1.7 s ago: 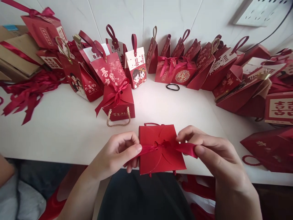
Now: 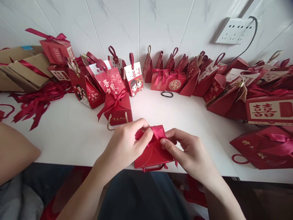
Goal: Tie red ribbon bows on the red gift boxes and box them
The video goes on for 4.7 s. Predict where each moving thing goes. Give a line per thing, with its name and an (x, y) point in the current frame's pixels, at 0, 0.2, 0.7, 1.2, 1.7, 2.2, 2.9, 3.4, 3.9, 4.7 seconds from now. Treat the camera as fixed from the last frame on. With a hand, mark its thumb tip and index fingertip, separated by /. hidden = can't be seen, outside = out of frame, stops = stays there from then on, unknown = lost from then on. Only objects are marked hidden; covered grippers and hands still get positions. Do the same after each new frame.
left hand: (149, 130)/(146, 138) (149, 130)/(147, 138) (150, 134)/(149, 131) (151, 129)/(148, 134) (141, 142)/(138, 142) (135, 144)/(132, 147) (156, 133)/(166, 138) (154, 127)/(150, 126) (146, 142)/(151, 140) (151, 139)/(153, 144)
right hand: (162, 138)/(159, 145) (157, 139)/(156, 142) (152, 142)/(154, 141) (151, 140)/(149, 137) (150, 142)/(154, 141) (150, 141)/(153, 140) (151, 141)/(149, 140) (150, 140)/(148, 143) (153, 140)/(155, 141) (156, 136)/(157, 139)

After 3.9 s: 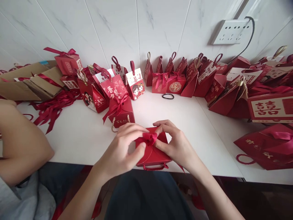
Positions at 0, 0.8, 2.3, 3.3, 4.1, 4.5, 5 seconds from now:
left hand: (146, 141)/(151, 140) (151, 138)/(153, 143) (145, 135)/(146, 148) (140, 139)/(135, 149) (142, 144)/(135, 159) (140, 145)/(135, 159) (138, 144)/(135, 157)
right hand: (153, 139)/(155, 141) (155, 135)/(156, 139) (162, 146)/(158, 148) (176, 149)/(164, 151) (166, 151)/(181, 167) (173, 146)/(180, 159) (176, 143)/(183, 155)

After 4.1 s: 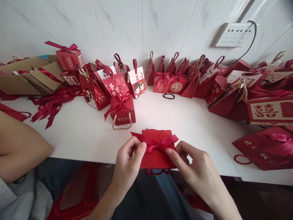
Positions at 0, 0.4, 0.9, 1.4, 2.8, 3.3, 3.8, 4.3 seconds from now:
red gift box with satin ribbon: (157, 150) (158, 149) (158, 149) (158, 149) (163, 149) stops
left hand: (143, 141)/(136, 156) (141, 142)/(136, 156) (140, 141)/(136, 155) (140, 142)/(137, 155) (154, 152)/(155, 142) (157, 140)/(159, 141) (159, 141)/(159, 141) (160, 141)/(160, 143)
right hand: (167, 148)/(181, 165) (174, 144)/(180, 157) (177, 141)/(183, 154) (177, 141)/(185, 154) (166, 174)/(165, 182) (164, 178)/(164, 188) (157, 172)/(161, 185) (155, 177)/(161, 190)

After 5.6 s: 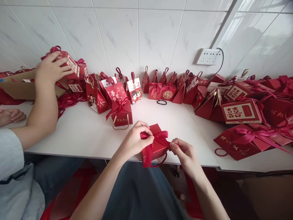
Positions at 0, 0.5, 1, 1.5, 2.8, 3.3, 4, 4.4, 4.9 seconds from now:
left hand: (153, 137)/(152, 139) (153, 136)/(152, 139) (142, 129)/(136, 137) (141, 133)/(136, 144) (140, 133)/(135, 143) (151, 137)/(152, 138) (152, 141)/(153, 142) stops
right hand: (171, 142)/(176, 154) (176, 145)/(176, 157) (161, 125)/(171, 139) (161, 128)/(167, 139) (149, 157)/(144, 156) (153, 159)/(147, 161) (155, 163)/(150, 168) (156, 161)/(151, 163) (156, 162)/(150, 166)

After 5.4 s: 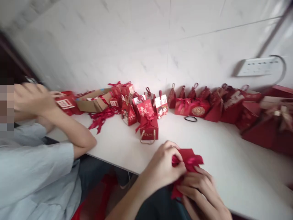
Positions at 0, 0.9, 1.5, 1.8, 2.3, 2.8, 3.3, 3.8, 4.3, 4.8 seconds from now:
red gift box with satin ribbon: (185, 164) (187, 163) (188, 164) (188, 164) (189, 165) (187, 167) (185, 166) (187, 168) stops
left hand: (181, 164)/(183, 164) (181, 160)/(180, 162) (181, 160)/(182, 162) (182, 160)/(182, 163) (182, 160)/(181, 162) (173, 147)/(163, 157) (170, 152)/(163, 164) (170, 153)/(165, 166) (175, 164)/(168, 174) (175, 182)/(173, 202)
right hand: (186, 190)/(180, 194) (186, 186)/(182, 189) (186, 187)/(180, 187) (184, 188)/(179, 188) (183, 192)/(178, 196) (206, 154)/(212, 171) (200, 153)/(207, 170) (202, 153)/(205, 166) (205, 196)/(201, 149) (190, 185)/(203, 149)

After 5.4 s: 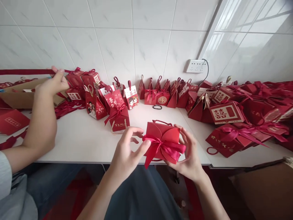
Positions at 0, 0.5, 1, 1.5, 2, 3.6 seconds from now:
red gift box with satin ribbon: (162, 142) (182, 143) (194, 151) (198, 154) (228, 154) hidden
left hand: (145, 138)/(143, 134) (177, 155)/(177, 158) (195, 170)/(197, 174) (170, 146)/(173, 150) (207, 178)/(221, 161) (278, 194)/(290, 195)
right hand: (165, 154)/(182, 128) (178, 157)/(208, 132) (187, 169)/(230, 144) (210, 173)/(223, 138) (241, 152)/(213, 144) unknown

